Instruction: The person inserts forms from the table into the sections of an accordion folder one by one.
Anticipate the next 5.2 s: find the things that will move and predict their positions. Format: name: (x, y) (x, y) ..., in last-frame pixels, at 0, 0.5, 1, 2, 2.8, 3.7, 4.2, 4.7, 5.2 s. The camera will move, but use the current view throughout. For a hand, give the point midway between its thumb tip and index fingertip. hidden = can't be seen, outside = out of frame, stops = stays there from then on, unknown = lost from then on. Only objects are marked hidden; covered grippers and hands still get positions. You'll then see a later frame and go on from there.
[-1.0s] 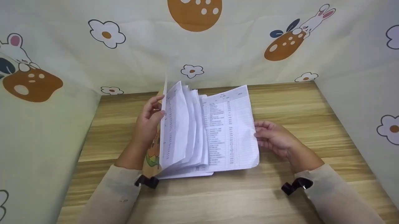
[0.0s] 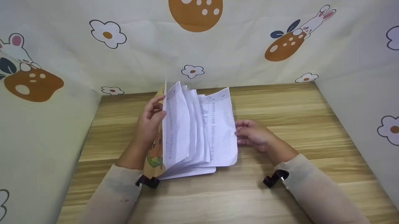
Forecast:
left hand: (162, 106) (162, 106) (162, 106) (163, 106) (163, 105) (190, 110) (197, 113) (202, 117) (202, 126)
right hand: (231, 131) (235, 130) (221, 132) (204, 131) (214, 123) (231, 109) (234, 108) (235, 106) (236, 105)

